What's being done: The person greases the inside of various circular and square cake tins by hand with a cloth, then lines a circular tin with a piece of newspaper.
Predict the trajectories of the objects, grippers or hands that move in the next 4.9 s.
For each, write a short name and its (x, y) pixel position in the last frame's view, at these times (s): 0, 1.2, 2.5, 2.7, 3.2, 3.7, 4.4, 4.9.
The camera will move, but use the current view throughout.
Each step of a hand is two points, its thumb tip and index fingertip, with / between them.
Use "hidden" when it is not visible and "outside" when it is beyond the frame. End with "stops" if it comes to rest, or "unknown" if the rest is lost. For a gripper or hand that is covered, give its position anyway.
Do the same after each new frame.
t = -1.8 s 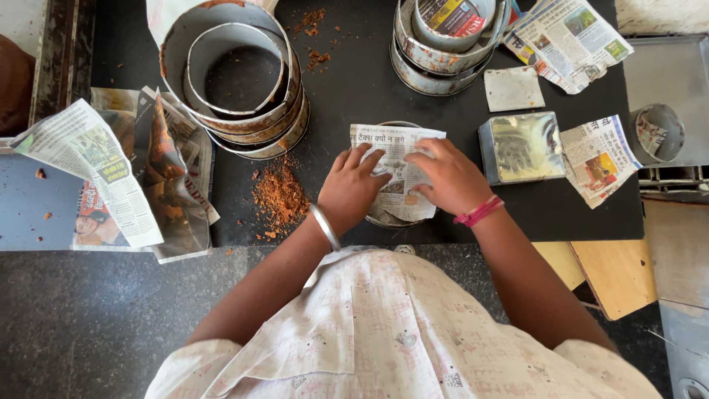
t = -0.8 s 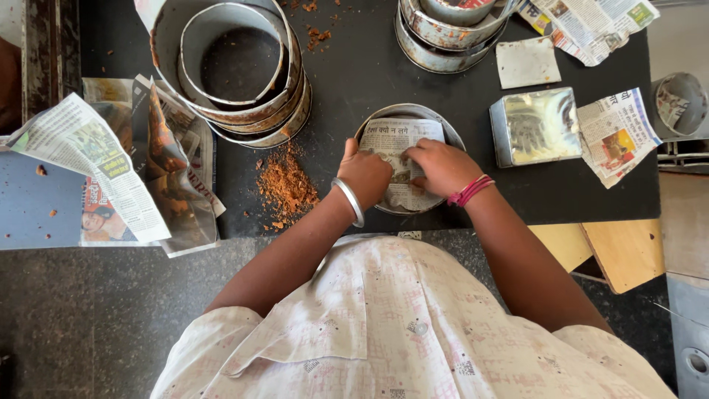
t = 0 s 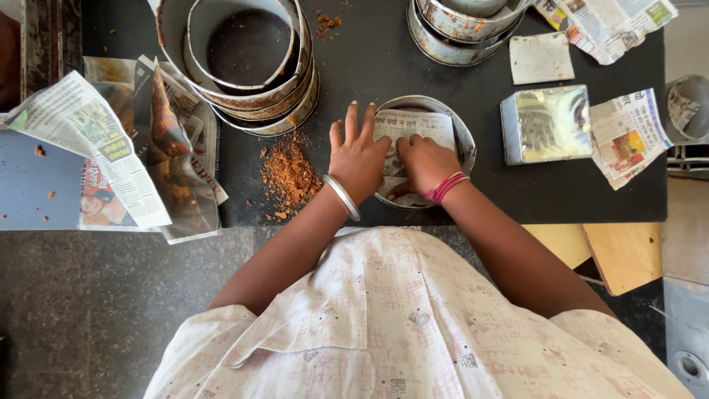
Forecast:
newspaper piece with Hindi headline: (414, 146) (418, 143) outside stops
large round cake tin: (420, 152) (425, 150) outside stops
small round cake tin: (243, 42) (243, 42) (243, 42) (243, 42) (237, 18) (385, 105) (398, 65) (412, 166)
left hand: (376, 157)/(383, 146) (390, 174)/(395, 138) (345, 142)/(352, 131) (308, 117)/(305, 105) outside (387, 80)/(376, 21) (384, 91)/(361, 57) (385, 154)/(385, 125)
right hand: (394, 199)/(405, 156) (412, 192)/(411, 166) outside/(531, 19) (498, 77)/(484, 82) (450, 158)/(444, 147) (478, 160)/(470, 153) (496, 171)/(488, 164) (487, 158)/(479, 152)

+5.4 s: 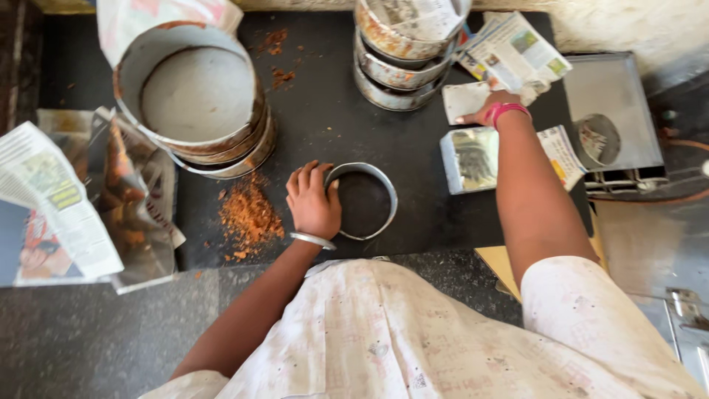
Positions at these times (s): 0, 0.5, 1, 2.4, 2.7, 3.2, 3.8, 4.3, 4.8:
white square scraper: (466, 103) (469, 98) (334, 182) (347, 197) (344, 192) (356, 201) (363, 189) (347, 192) (349, 198)
left hand: (334, 185)/(327, 166) (329, 180)/(325, 169) (307, 187)/(308, 175) (337, 184)/(349, 164) (337, 201)/(334, 170) (338, 189)/(340, 158) (338, 192)/(333, 165) (327, 198)/(324, 175) (330, 185)/(335, 171)
right hand: (461, 117)/(491, 85) (480, 98)/(496, 95) (362, 165)/(364, 158) (355, 188)/(364, 173) (356, 192)/(362, 172) (359, 192)/(367, 171) (361, 182)/(374, 167) (353, 180)/(364, 165) (346, 189)/(359, 178)

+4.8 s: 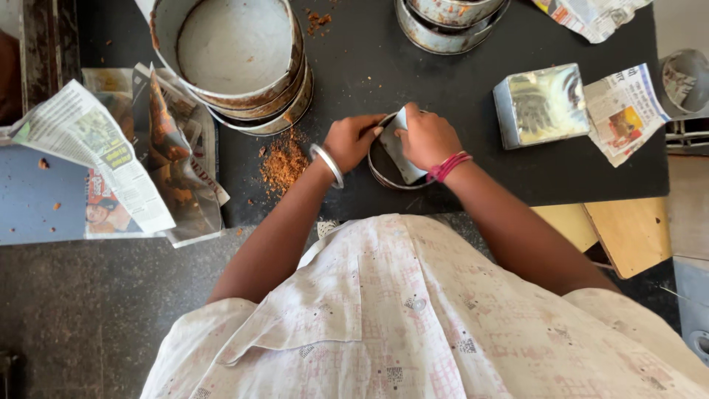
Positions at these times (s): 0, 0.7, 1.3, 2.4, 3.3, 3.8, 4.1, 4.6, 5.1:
small round cake tin: (404, 152) (408, 149) (401, 137) (409, 143) (417, 140) (414, 151) (419, 149) stops
white square scraper: (401, 146) (468, 114) (487, 134) (484, 137) (487, 152) stops
left hand: (382, 132)/(387, 116) (378, 137)/(360, 145) (381, 112)/(363, 108) (399, 131)/(384, 111) (383, 130)/(379, 110) (388, 131)/(384, 123) stops
right hand: (397, 136)/(410, 125) (482, 114)/(494, 104) (498, 132)/(502, 120) (485, 141)/(504, 111) (546, 141)/(544, 120) (415, 153)/(398, 130) (439, 186)/(421, 177) (444, 172)/(429, 163) (446, 163)/(427, 151)

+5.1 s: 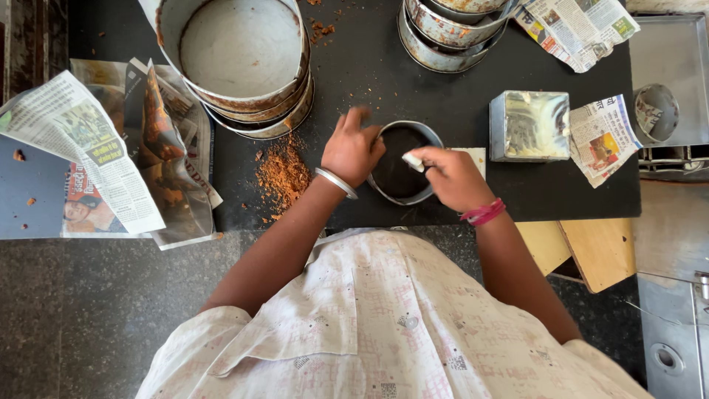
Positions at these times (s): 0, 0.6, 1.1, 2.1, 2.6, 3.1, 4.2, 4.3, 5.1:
small round cake tin: (405, 163) (422, 139) (420, 143) (422, 138) (406, 136) (405, 132) (396, 134) (396, 135) (405, 130)
left hand: (378, 141)/(375, 137) (448, 131)/(449, 111) (448, 126)/(447, 113) (458, 124)/(452, 114) (422, 117)/(428, 96) (439, 108)/(433, 91) (426, 123)/(430, 110) (429, 113)/(436, 105) (384, 78)/(394, 70)
right hand: (430, 177)/(412, 164) (389, 177)/(380, 166) (393, 177)/(391, 161) (375, 192)/(378, 165) (388, 169)/(385, 170) (391, 167)/(400, 170) (377, 165)/(384, 174) (376, 173)/(377, 168) (380, 173)/(383, 170)

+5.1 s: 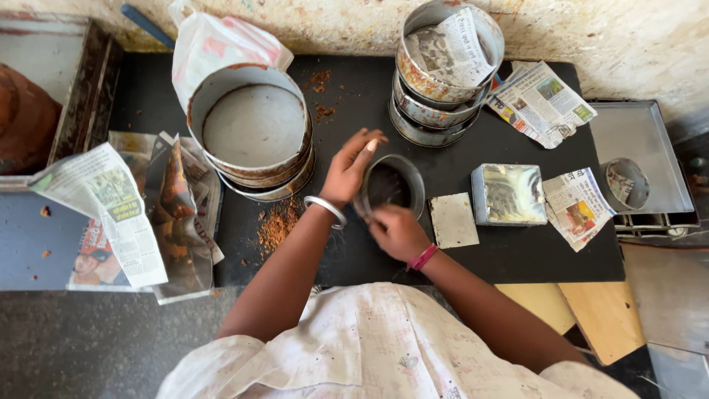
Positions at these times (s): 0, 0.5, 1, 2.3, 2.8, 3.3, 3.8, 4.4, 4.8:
small round cake tin: (391, 191) (403, 189) (405, 183) (406, 175) (406, 178) (412, 174) (412, 171) stops
left hand: (373, 146)/(382, 141) (419, 165)/(407, 134) (432, 163)/(415, 138) (424, 166)/(431, 155) (419, 169)/(432, 157) (423, 174)/(436, 162) (423, 172)/(434, 158) stops
right hand: (369, 228)/(372, 226) (390, 209)/(384, 199) (375, 214)/(371, 207) (523, 217)/(554, 198) (510, 229)/(531, 211) (514, 232)/(517, 217) (475, 212)/(518, 190) (562, 224)/(542, 205) (511, 233)/(519, 234)

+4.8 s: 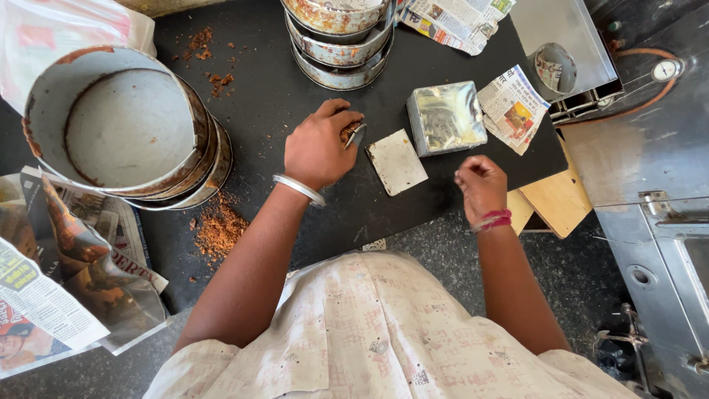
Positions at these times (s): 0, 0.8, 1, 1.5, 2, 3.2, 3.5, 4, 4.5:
left hand: (351, 142)/(360, 118) (353, 140)/(362, 120) (355, 140)/(362, 120) (355, 141)/(362, 121) (358, 137)/(361, 119) (352, 144)/(361, 118) (350, 145)/(358, 120) (355, 138)/(359, 117) (358, 126)/(355, 109)
right hand: (460, 168)/(467, 168) (434, 161)/(476, 131) (443, 191)/(458, 165) (505, 164)/(476, 149) (423, 166)/(460, 131) (467, 148)/(476, 149) (465, 154)/(471, 150) (504, 159)/(507, 152) (505, 135)/(508, 116)

